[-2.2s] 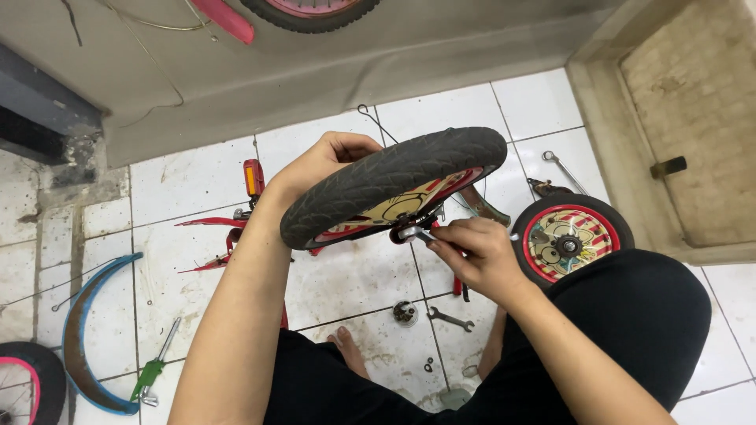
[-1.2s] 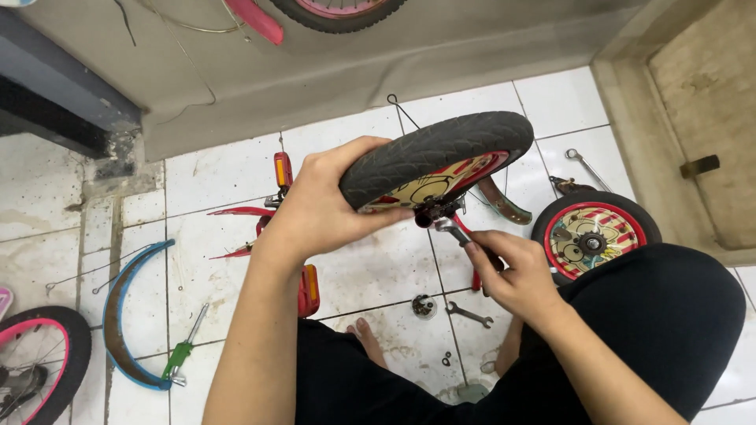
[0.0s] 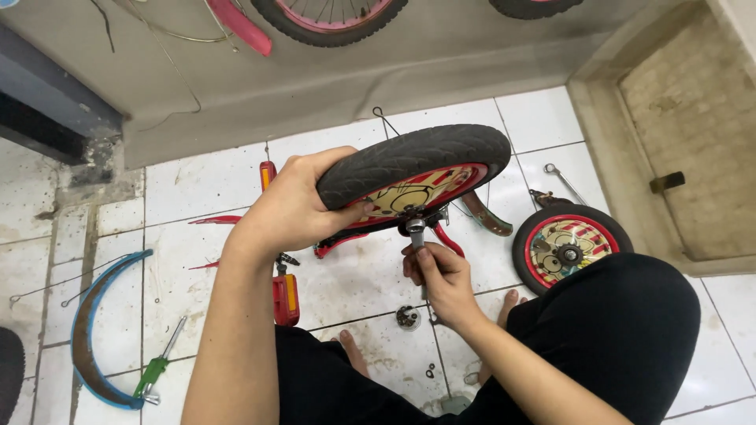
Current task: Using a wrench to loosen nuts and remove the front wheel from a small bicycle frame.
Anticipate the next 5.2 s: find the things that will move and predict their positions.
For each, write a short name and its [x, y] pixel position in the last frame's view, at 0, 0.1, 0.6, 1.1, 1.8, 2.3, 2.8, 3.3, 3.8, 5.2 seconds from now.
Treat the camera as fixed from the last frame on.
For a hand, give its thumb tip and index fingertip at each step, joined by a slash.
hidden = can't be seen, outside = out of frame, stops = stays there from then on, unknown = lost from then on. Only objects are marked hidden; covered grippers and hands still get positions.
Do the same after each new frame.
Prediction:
long silver ring wrench: [419, 260] [419, 269] [459, 357] [468, 291] [492, 267] [467, 254] [519, 225] [494, 226] [417, 263] [487, 238]
left hand: [360, 211]/[374, 182] [357, 211]/[371, 181] [367, 225]/[371, 156] [340, 147]/[366, 155] [389, 161]/[399, 160] [389, 157]/[398, 159] [385, 157]/[394, 159] [385, 160]/[390, 157] [381, 157]/[394, 154] [354, 206]/[373, 184]
right hand: [421, 248]/[402, 252] [422, 259]/[402, 269] [483, 349]/[507, 383] [472, 292]/[459, 286] [491, 270]/[476, 266] [460, 251]/[458, 245] [476, 224]/[487, 220] [468, 222]/[479, 218] [420, 258]/[407, 274] [460, 237]/[471, 235]

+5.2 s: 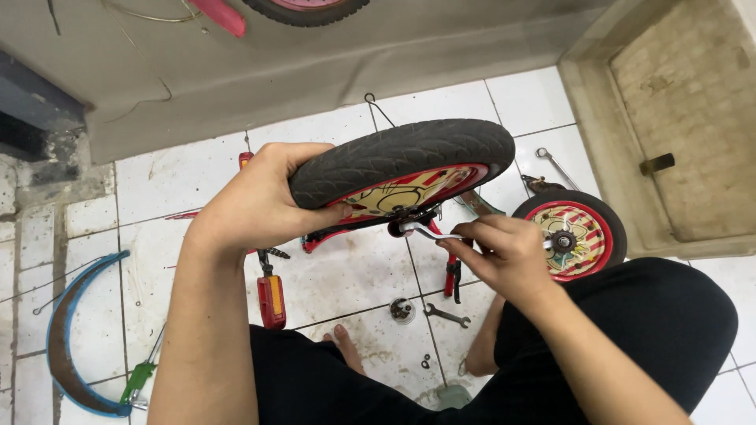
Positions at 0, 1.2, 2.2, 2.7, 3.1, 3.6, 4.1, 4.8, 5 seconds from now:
small red bicycle with front wheel: [378, 203] [375, 211] [370, 216] [370, 216] [369, 219] [372, 217] [373, 217] stops
long silver ring wrench: [475, 240] [500, 235] [438, 266] [497, 252] [479, 250] [410, 262] [461, 256] [415, 254] [383, 264]
right hand: [447, 240]/[458, 237] [454, 232]/[474, 231] [426, 259]/[430, 262] [453, 251]/[476, 248] [449, 249]/[459, 248] [414, 258]/[401, 275] [435, 247]/[447, 248] [412, 249]/[401, 262] [401, 251]/[374, 274]

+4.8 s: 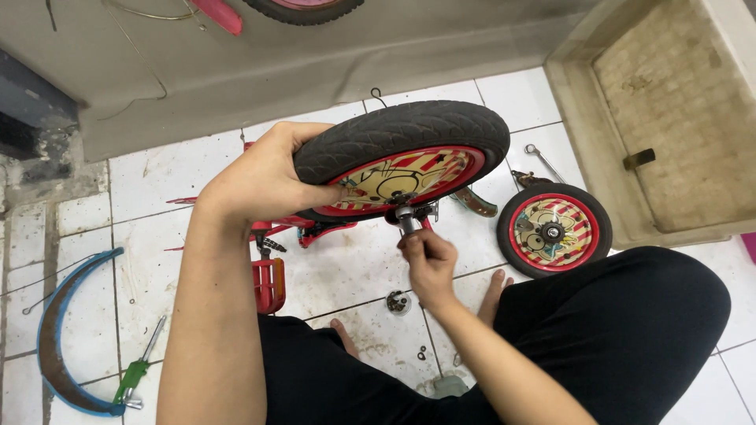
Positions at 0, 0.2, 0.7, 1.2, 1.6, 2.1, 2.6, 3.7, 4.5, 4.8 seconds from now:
long silver ring wrench: [413, 240] [383, 248] [450, 247] [468, 232] [422, 242] [430, 250] [454, 238] [430, 250] [442, 235] [427, 236]
right hand: [410, 234]/[400, 248] [400, 236]/[373, 258] [437, 237]/[441, 246] [442, 224]/[455, 223] [420, 232]/[412, 247] [430, 241]/[421, 257] [435, 227]/[450, 233] [425, 243]/[425, 258] [429, 224]/[436, 236] [424, 225]/[424, 245]

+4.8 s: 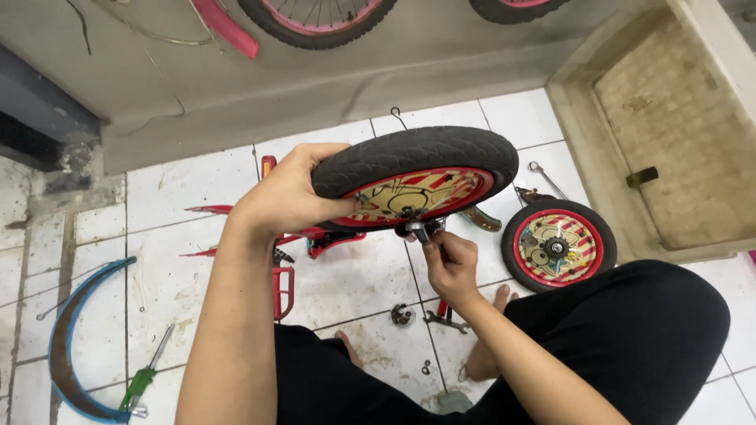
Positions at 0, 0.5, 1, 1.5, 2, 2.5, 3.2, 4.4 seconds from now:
small red bicycle with front wheel: [387, 207] [387, 210] [397, 203] [380, 202] [392, 213] [405, 211] [386, 213] [371, 205]
long silver ring wrench: [432, 248] [431, 305] [427, 344] [418, 343] [432, 345] stops
left hand: [348, 211]/[365, 185] [350, 208]/[363, 175] [340, 204]/[276, 193] [330, 223]/[353, 214] [327, 206]/[360, 196] [331, 209]/[360, 190] [344, 221]/[360, 213] [332, 175]/[335, 189]
right hand: [429, 238]/[428, 257] [428, 304]/[436, 306] [426, 345]/[428, 345] [423, 350]/[422, 349] [564, 153]/[544, 136] [489, 192]/[499, 158] [449, 128]/[437, 133] [505, 125]/[479, 140]

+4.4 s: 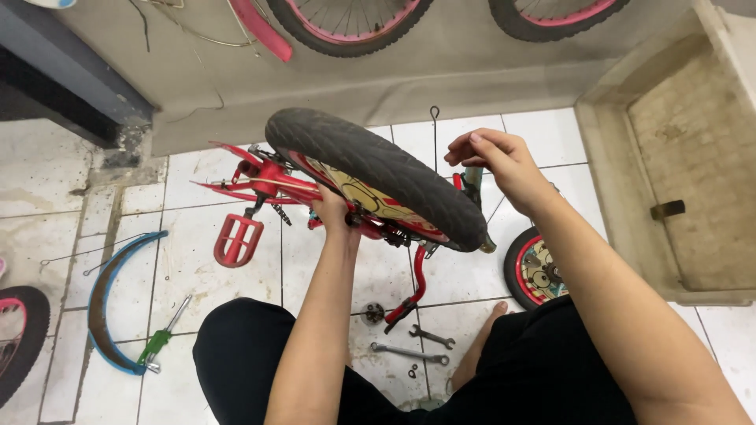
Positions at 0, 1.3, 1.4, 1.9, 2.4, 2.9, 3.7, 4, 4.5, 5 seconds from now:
small red bicycle with front wheel: [354, 201] [365, 170] [373, 172] [396, 168] [405, 183] [394, 183] [390, 181] [393, 179] [387, 172] [388, 176]
left hand: [317, 169]/[326, 183] [351, 139]/[356, 154] [358, 128]/[363, 144] [382, 116]/[384, 135] [411, 118]/[395, 129] [414, 147]/[409, 125] [385, 138]/[384, 129] [369, 140]/[368, 133] [299, 183]/[297, 184] [331, 243]/[366, 241]
right hand: [474, 133]/[451, 145] [469, 149]/[490, 64] [487, 113]/[470, 82] [485, 48]/[435, 74] [479, 44]/[425, 103] [479, 47]/[422, 92] [465, 56]/[420, 86] [467, 62]/[420, 83] [463, 66]/[418, 69] [459, 70]/[414, 70]

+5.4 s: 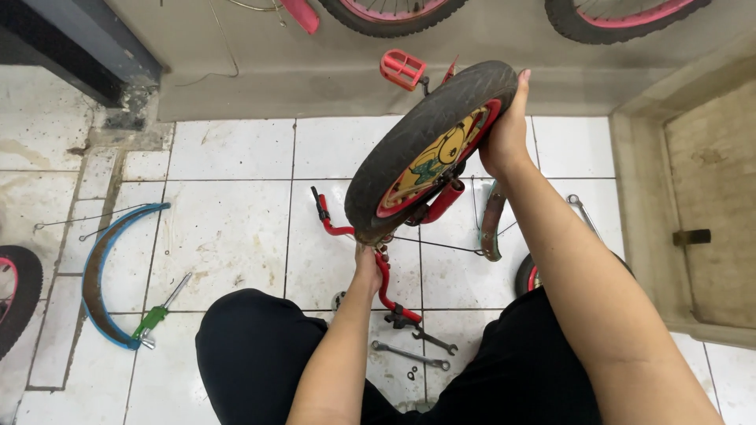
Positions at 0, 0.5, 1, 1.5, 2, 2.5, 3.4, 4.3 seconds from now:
small red bicycle with front wheel: [419, 179] [446, 155] [416, 153] [390, 148] [395, 157] [390, 150] [387, 146] [363, 146]
left hand: [370, 234]/[378, 236] [351, 213]/[357, 214] [336, 191]/[342, 194] [330, 189]/[337, 194] [263, 154]/[280, 155] [317, 130]/[317, 130] [307, 124]/[303, 128] [268, 123]/[269, 132]
right hand: [531, 76]/[468, 73] [560, 89]/[500, 76] [556, 90]/[486, 79] [520, 94]/[460, 89] [507, 85]/[457, 92] [479, 116]/[477, 106] [503, 112]/[489, 103] [487, 132]/[479, 127]

